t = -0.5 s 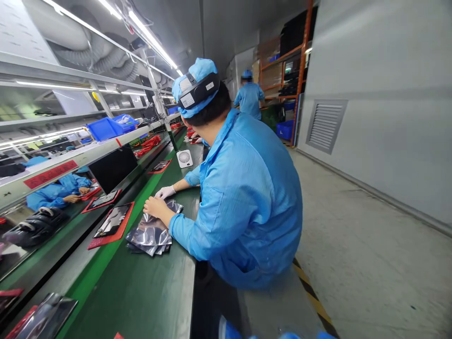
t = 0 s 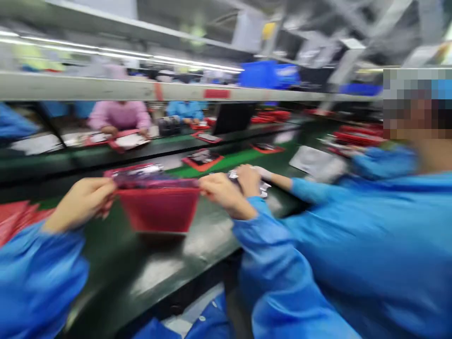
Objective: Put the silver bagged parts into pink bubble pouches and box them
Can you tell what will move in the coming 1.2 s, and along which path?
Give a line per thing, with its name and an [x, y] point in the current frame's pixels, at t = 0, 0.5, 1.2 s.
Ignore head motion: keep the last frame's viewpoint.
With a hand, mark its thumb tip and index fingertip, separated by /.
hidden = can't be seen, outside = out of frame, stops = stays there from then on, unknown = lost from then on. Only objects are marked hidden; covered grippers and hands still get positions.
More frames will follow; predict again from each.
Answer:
pink bubble pouch: [159, 207] [91, 220] [103, 251]
right hand: [186, 179]/[197, 194] [121, 207]/[127, 209] [128, 288]/[127, 291]

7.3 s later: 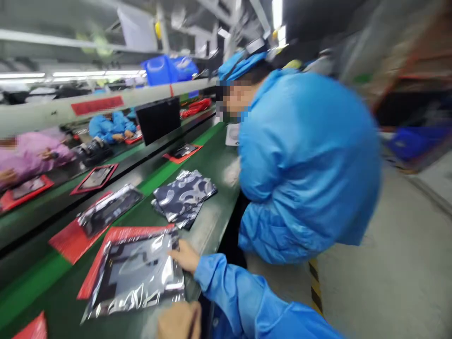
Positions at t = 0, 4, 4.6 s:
silver bagged part: [136, 273] [210, 276] outside
pink bubble pouch: [120, 250] [118, 268] [108, 283]
right hand: [167, 252]/[166, 248] [224, 274]/[217, 272] unknown

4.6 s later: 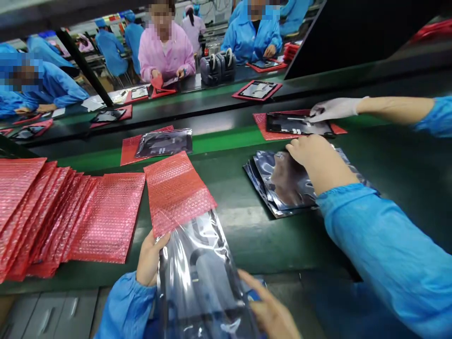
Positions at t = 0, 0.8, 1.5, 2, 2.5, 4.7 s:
silver bagged part: [200, 278] [187, 276] [185, 332] [135, 160] hidden hidden
pink bubble pouch: [178, 191] [175, 191] [188, 237] [159, 198] [97, 153] [111, 214]
silver bagged part: [164, 143] [164, 143] [164, 143] [164, 143] hidden [233, 236]
pink bubble pouch: [138, 147] [138, 147] [138, 147] [138, 147] [138, 147] [163, 126]
left hand: [175, 234]/[172, 226] [153, 229]/[156, 234] [145, 267]/[144, 287] [94, 181]/[74, 193] outside [149, 147]/[148, 142]

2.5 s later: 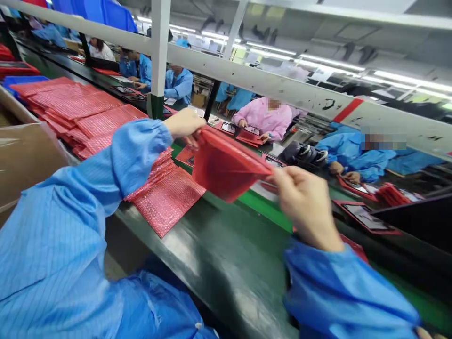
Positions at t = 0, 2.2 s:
pink bubble pouch: [226, 167] [182, 198]
pink bubble pouch: [186, 156] [254, 171]
left hand: [199, 134]/[197, 139] [233, 176]/[236, 173]

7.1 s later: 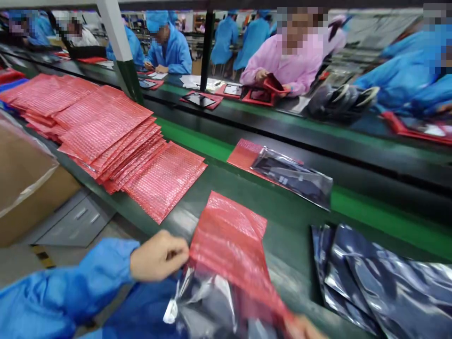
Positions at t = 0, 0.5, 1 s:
silver bagged part: [215, 301] [268, 140] hidden
pink bubble pouch: [232, 250] [241, 188] [203, 123]
left hand: [186, 256]/[173, 267] [204, 136]/[194, 145] [158, 79]/[165, 93]

